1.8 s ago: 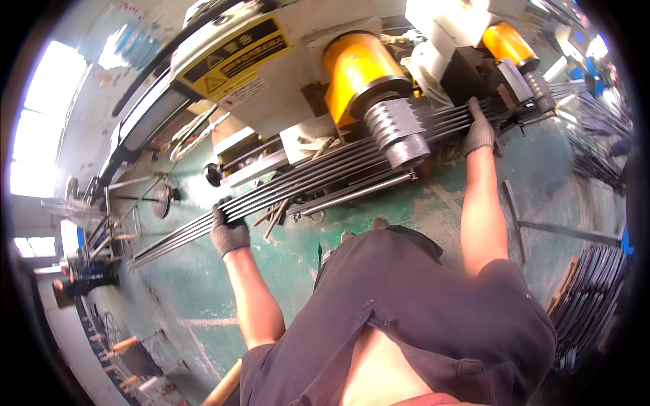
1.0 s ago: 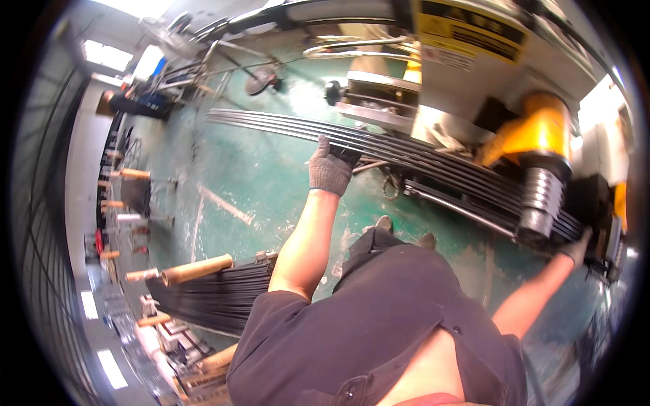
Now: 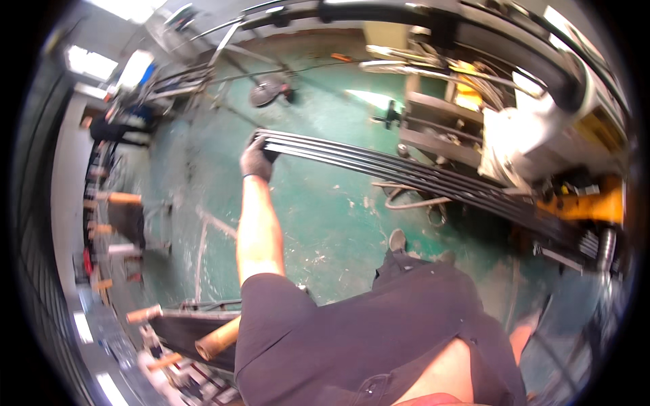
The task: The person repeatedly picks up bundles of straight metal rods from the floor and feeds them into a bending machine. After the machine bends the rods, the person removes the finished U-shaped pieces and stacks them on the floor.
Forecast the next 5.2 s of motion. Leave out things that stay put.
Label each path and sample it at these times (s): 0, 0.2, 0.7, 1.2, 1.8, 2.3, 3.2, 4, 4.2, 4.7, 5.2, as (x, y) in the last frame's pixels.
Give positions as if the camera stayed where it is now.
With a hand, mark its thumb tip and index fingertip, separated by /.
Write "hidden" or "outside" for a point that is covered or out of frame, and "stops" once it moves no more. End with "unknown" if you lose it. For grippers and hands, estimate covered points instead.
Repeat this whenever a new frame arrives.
bundle of dark metal rods: (528, 215) (549, 226) (553, 242) (553, 242) (553, 242) (581, 218) (599, 238) stops
left hand: (264, 136)/(265, 131) (257, 142)/(262, 136) (309, 175)/(321, 171) (492, 227)/(492, 222) (504, 216)/(507, 210) (516, 220)/(511, 212) unknown
right hand: (534, 304)/(529, 303) (536, 296)/(530, 297) (542, 277)/(538, 282) (558, 272)/(553, 275) (572, 287)/(569, 286) (619, 242)/(618, 240) stops

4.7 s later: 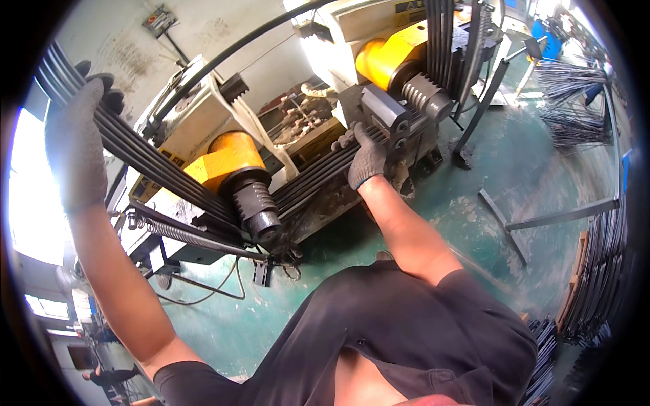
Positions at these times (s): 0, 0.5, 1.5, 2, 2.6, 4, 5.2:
bundle of dark metal rods: (323, 173) (314, 177) (314, 180) (318, 176) (310, 262) outside outside
left hand: (96, 82)/(96, 71) (99, 83)/(95, 68) (119, 157)/(125, 142) (127, 151)/(119, 139) (128, 272)/(118, 252) outside (476, 403)/(473, 402)
right hand: (359, 123)/(354, 128) (360, 121)/(353, 126) (362, 135)/(356, 138) (362, 136)/(354, 141) (388, 150)/(377, 159) outside outside

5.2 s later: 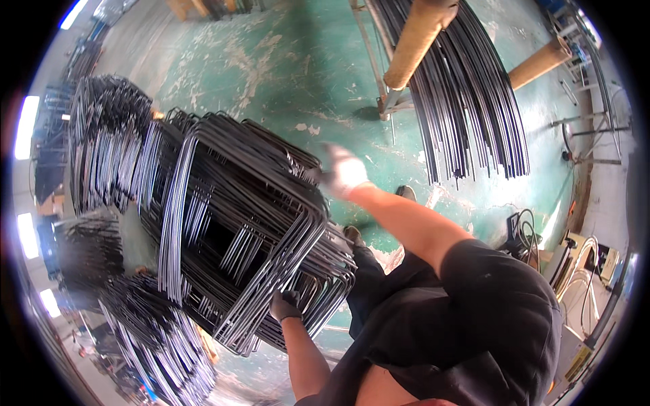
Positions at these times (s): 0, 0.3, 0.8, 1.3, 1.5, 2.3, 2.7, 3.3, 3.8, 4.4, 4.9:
bundle of dark metal rods: hidden hidden hidden hidden hidden hidden (455, 46) (471, 43) (485, 140) (534, 266) (551, 341)
left hand: (277, 291)/(285, 293) (319, 262)/(321, 265) (400, 198)/(395, 197) (413, 193)/(408, 191) (407, 193)/(403, 191) (416, 189)/(412, 187) (435, 193)/(433, 194) (454, 169)/(450, 169) (484, 119)/(486, 129) (589, 177)/(588, 182) (595, 300)/(596, 299)
right hand: (319, 171)/(331, 145) (453, 138)/(468, 136) (449, 133)/(452, 136) (461, 123)/(472, 120) (467, 122)/(479, 115) (483, 135)/(484, 134) (477, 132)/(479, 135) (490, 143)/(491, 153) (473, 342)/(477, 347) (447, 388)/(446, 389) (492, 388)/(493, 385)

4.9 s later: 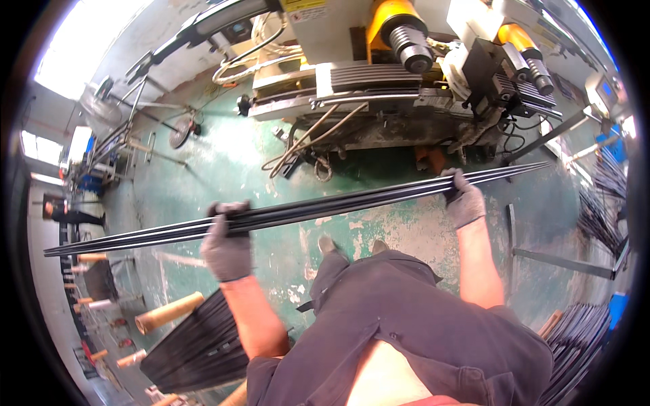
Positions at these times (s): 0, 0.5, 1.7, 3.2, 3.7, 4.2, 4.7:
bundle of dark metal rods: (330, 206) (365, 129) (374, 107) (339, 117) (198, 79) (198, 44) (456, 82)
left hand: (216, 218)/(214, 203) (238, 122)/(246, 119) (256, 96)/(265, 92) (164, 144)/(171, 136) (148, 147)/(154, 143) (142, 156)/(151, 149) (283, 151)/(284, 147)
right hand: (460, 172)/(455, 171) (463, 97)/(458, 101) (476, 77)/(473, 81) (506, 95)/(500, 97) (451, 199)/(445, 204) (413, 159)/(412, 165) (457, 188)/(458, 194)

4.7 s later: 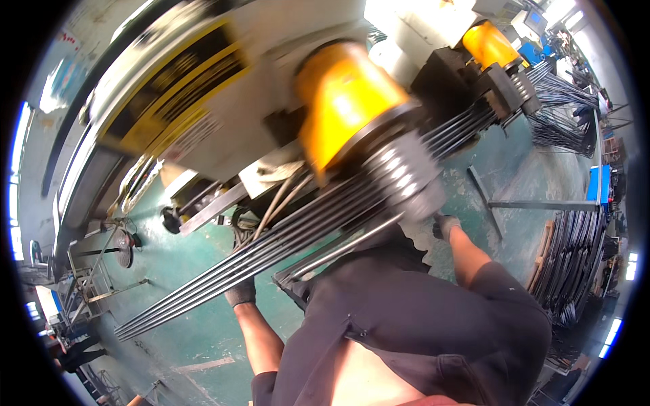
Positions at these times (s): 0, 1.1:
left hand: (248, 267)/(245, 259) (288, 250)/(295, 238)

